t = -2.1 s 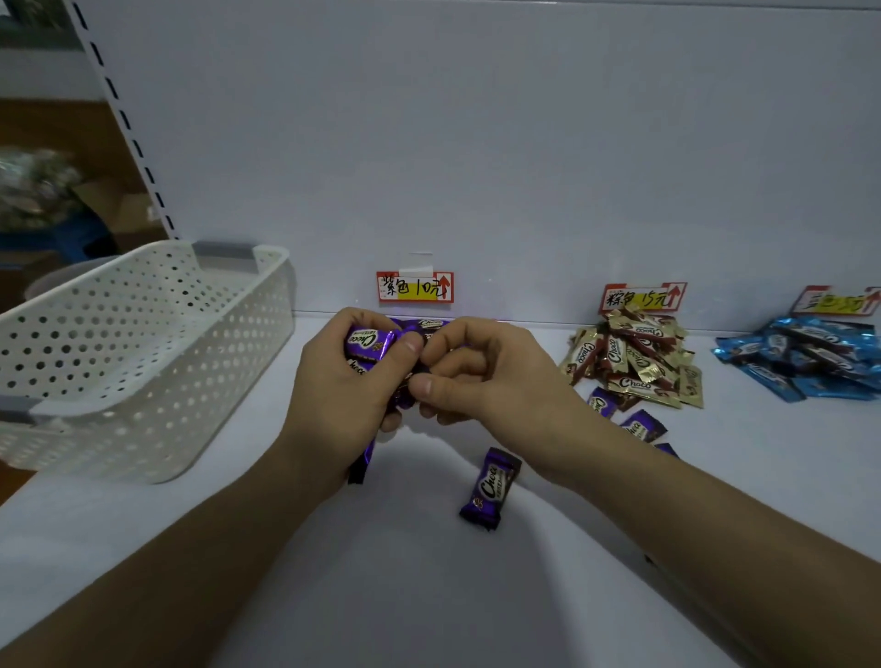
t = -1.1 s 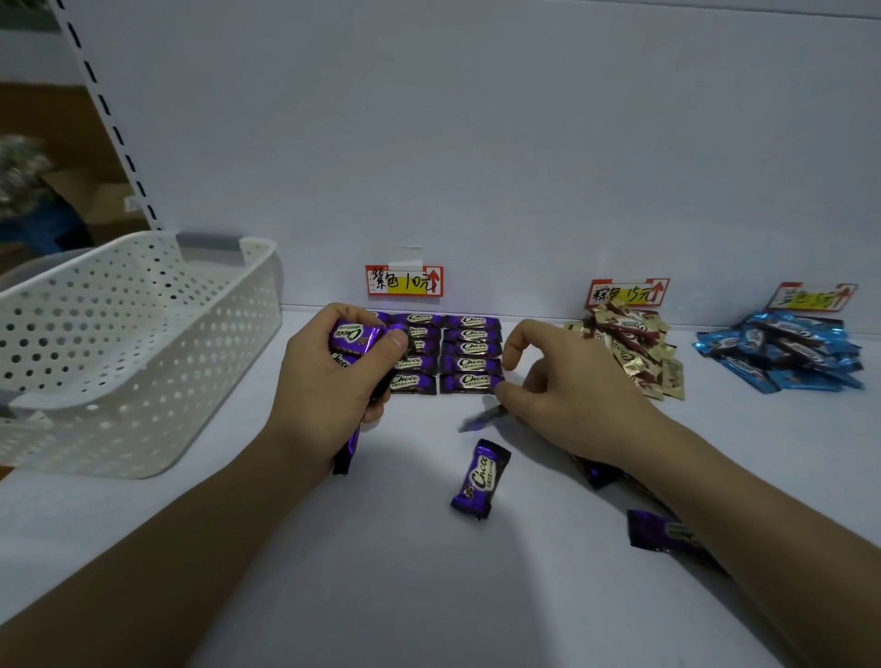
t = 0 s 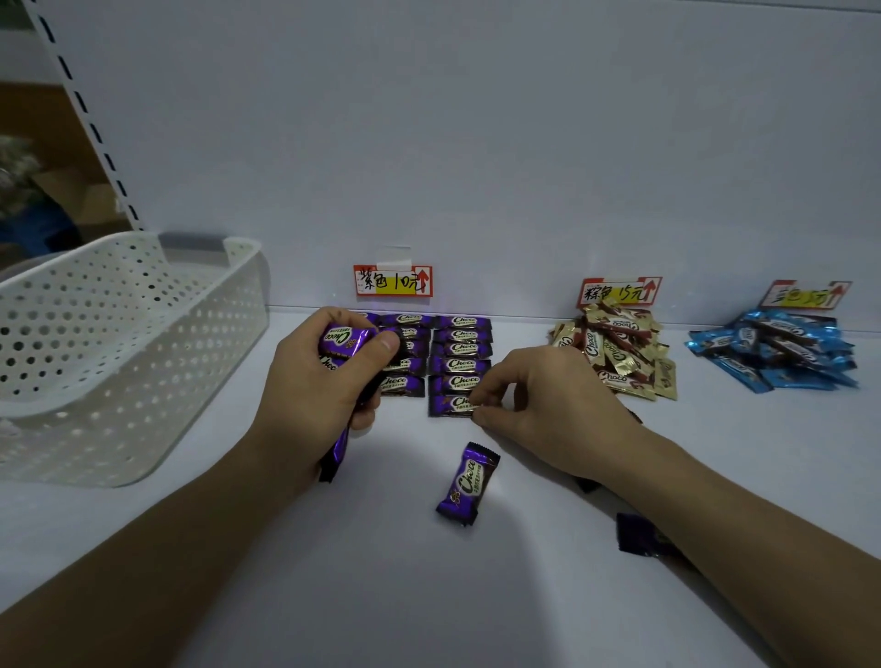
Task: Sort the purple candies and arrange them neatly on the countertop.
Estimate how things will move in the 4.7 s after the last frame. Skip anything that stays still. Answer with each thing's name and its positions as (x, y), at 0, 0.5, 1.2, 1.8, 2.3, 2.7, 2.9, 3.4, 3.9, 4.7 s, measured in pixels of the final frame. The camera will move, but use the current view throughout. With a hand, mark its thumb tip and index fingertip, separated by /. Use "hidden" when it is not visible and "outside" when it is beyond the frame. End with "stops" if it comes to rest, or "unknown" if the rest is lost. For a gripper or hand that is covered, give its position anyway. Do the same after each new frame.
purple Choco candy: hidden (392, 371) (417, 370) (382, 437) (382, 437) (371, 425) (376, 413) (367, 416) stops
purple Choco candy: hidden hidden hidden hidden hidden hidden hidden (343, 372) (360, 389) (305, 417)
left hand: (388, 334)/(372, 339) (386, 327)/(370, 335) (345, 315)/(321, 317) (326, 362)/(306, 367) (297, 347)/(273, 352) (297, 348)/(273, 357) (300, 351)/(277, 360) (321, 360)/(297, 362) (304, 391)/(269, 393) (177, 356)/(232, 433)
right hand: (469, 411)/(467, 398) (404, 376)/(412, 350) (449, 360)/(433, 346) (446, 400)/(410, 399) (393, 412)/(378, 417) (375, 420)/(373, 426) (379, 408)/(375, 415) (331, 378)/(349, 350) (379, 387)/(356, 377) (289, 409)/(241, 362)

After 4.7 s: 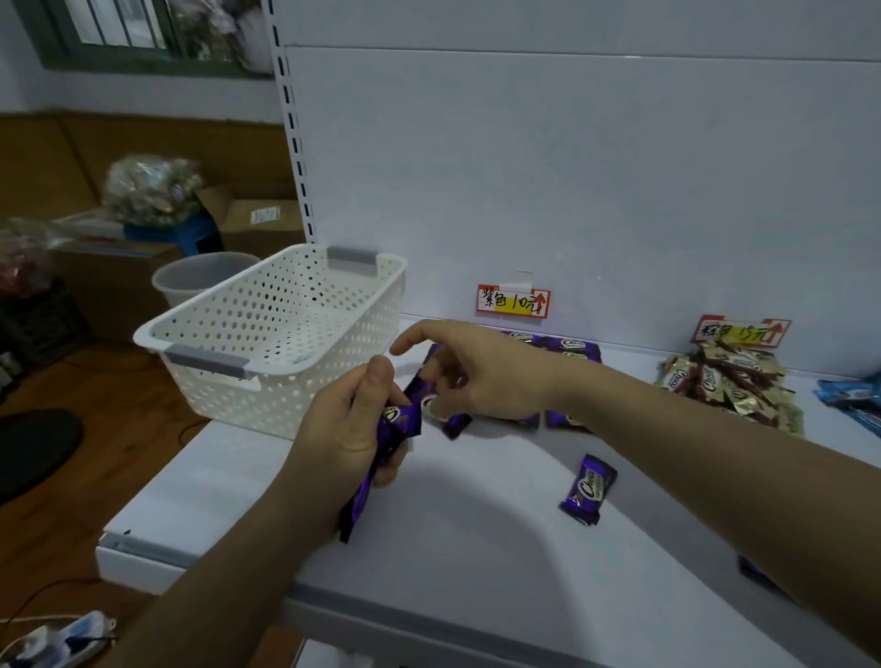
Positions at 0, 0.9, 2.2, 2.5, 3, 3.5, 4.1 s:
purple Choco candy: (440, 410) (430, 394) (438, 395) stops
purple Choco candy: hidden (402, 421) (477, 444) (476, 465) (463, 458) (422, 417) hidden
left hand: (389, 344)/(402, 412) (384, 356)/(401, 411) (401, 357)/(409, 400) (390, 366)/(404, 407) (378, 356)/(396, 405) (370, 355)/(391, 401) (367, 360)/(415, 418)
right hand: (432, 401)/(399, 357) (442, 398)/(440, 396) (510, 419)/(493, 428) (556, 410)/(508, 417) (472, 449)/(446, 437) (422, 413)/(428, 418) (418, 409)/(401, 372)

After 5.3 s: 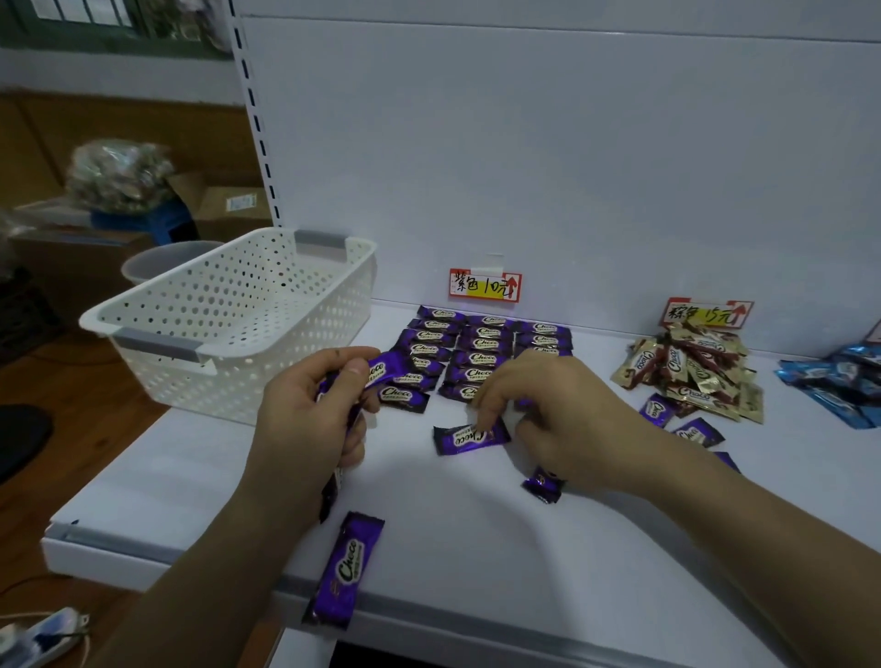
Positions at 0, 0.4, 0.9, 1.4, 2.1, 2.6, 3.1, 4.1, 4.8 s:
purple Choco candy: (471, 437) (464, 436) (455, 435) (461, 417) (465, 412) stops
purple Choco candy: (344, 567) (344, 567) (349, 558) (378, 471) hidden hidden hidden hidden hidden
purple Choco candy: hidden hidden hidden hidden hidden hidden hidden (590, 357) (556, 434)
purple Choco candy: (546, 481) (546, 481) (546, 481) (546, 481) (546, 481) (546, 481) (546, 481) (546, 481) (523, 486)
left hand: (357, 366)/(380, 363) (335, 377)/(344, 383) (411, 554)/(324, 520) (410, 420)/(381, 453) (384, 302)/(390, 333) (386, 303)/(396, 333) (400, 311)/(418, 342) (507, 329)/(517, 345) (525, 499)/(512, 483)
right hand: (524, 420)/(479, 425) (443, 456)/(455, 455) (454, 454)/(453, 440) (471, 418)/(458, 415) (494, 384)/(476, 378) (483, 389)/(464, 382) (478, 387)/(471, 365) (597, 366)/(588, 343) (547, 433)/(542, 426)

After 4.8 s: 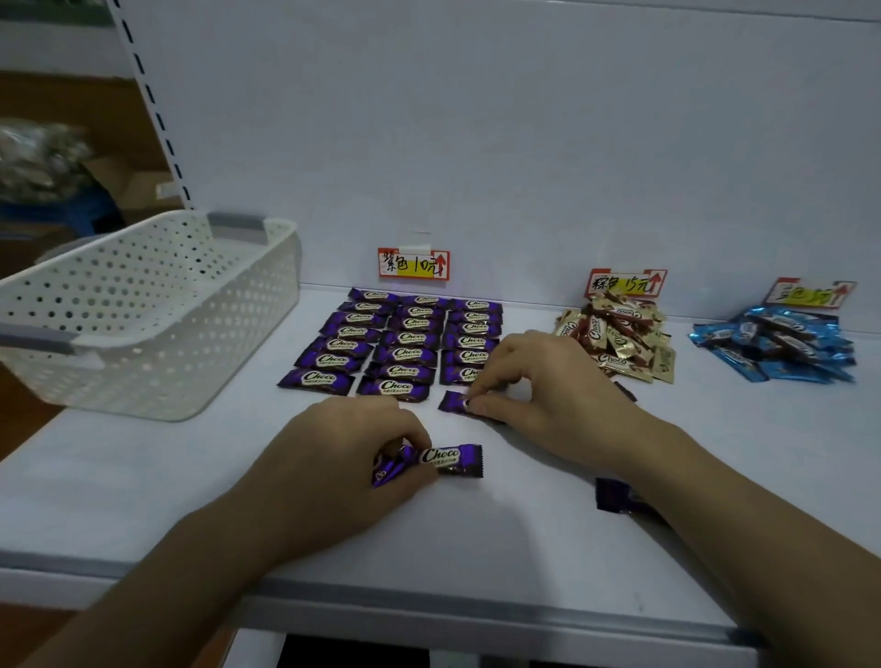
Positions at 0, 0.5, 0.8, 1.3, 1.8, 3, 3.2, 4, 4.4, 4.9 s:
purple Choco candy: (443, 459) (440, 458) (439, 456) (456, 430) (468, 417) hidden hidden hidden hidden (461, 423)
purple Choco candy: hidden hidden hidden hidden hidden (378, 432) (378, 431) (381, 410) (371, 413) hidden
purple Choco candy: hidden hidden hidden hidden hidden (285, 412) (283, 406) (324, 391) (358, 382) (292, 410)
left hand: (437, 470)/(429, 456) (432, 468)/(425, 454) (432, 469)/(422, 454) (366, 386)/(344, 387) (361, 410)/(367, 368) (286, 401)/(312, 359) (283, 392)/(299, 350) (299, 386)/(314, 383) (263, 365)/(277, 373) (212, 403)/(244, 405)
right hand: (467, 405)/(463, 399) (466, 406)/(458, 395) (465, 395)/(459, 380) (464, 445)/(458, 425) (476, 423)/(462, 416) (380, 388)/(383, 380) (377, 433)/(377, 428) (375, 406)/(375, 401) (358, 385)/(348, 368) (291, 411)/(286, 400)

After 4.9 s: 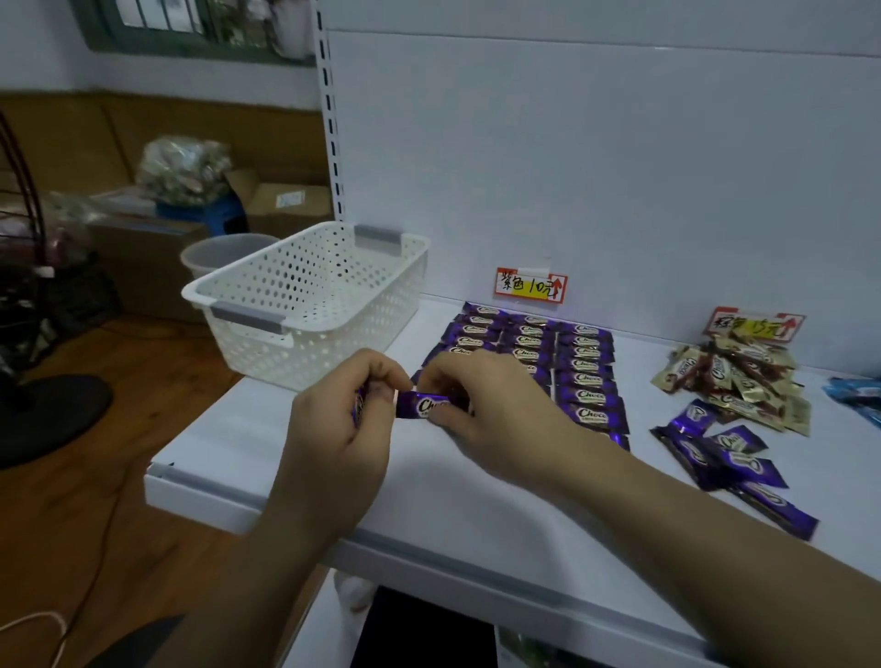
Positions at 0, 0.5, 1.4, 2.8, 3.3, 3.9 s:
purple Choco candy: (427, 405) (425, 399) hidden hidden hidden (446, 401)
purple Choco candy: hidden hidden (458, 395) (410, 418) (416, 418) (425, 419)
purple Choco candy: hidden hidden hidden (368, 402) (415, 404) (505, 451)
left hand: (383, 388)/(409, 393) (356, 394)/(384, 390) (394, 370)/(390, 348) (366, 400)/(384, 372) (403, 391)/(395, 372) (435, 409)/(437, 405)
right hand: (427, 405)/(425, 395) (438, 399)/(434, 402) (454, 425)/(473, 399) (430, 422)/(421, 426) (447, 378)/(440, 393) (523, 452)/(525, 448)

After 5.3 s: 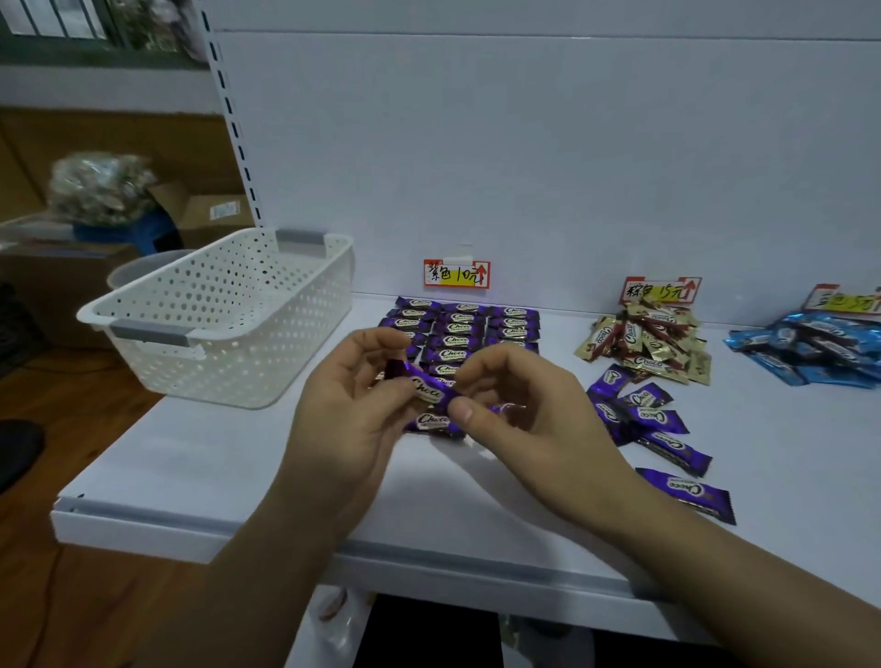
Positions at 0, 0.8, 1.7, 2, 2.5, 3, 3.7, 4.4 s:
purple Choco candy: (424, 387) (525, 444) (517, 435) (516, 435) (517, 433) (496, 432) hidden hidden
purple Choco candy: (686, 492) (686, 492) (686, 492) (686, 492) (686, 492) (686, 492) (734, 445) (746, 418)
bunch of purple candies: (641, 415) (641, 415) (641, 415) (641, 415) (641, 415) (641, 415) (653, 412) (666, 408)
left hand: (419, 389)/(413, 346) (436, 429)/(448, 420) (471, 452)/(503, 433) (474, 461)/(504, 444) (478, 461)/(505, 435) (762, 521)/(678, 378) (736, 447)/(695, 422) (728, 404)/(695, 393)
right hand: (455, 409)/(460, 390) (530, 454)/(531, 438) (599, 410)/(577, 400) (566, 434)/(555, 425) (632, 380)/(617, 373) (740, 397)/(725, 397) (752, 401)/(733, 399) (749, 400)/(739, 383)

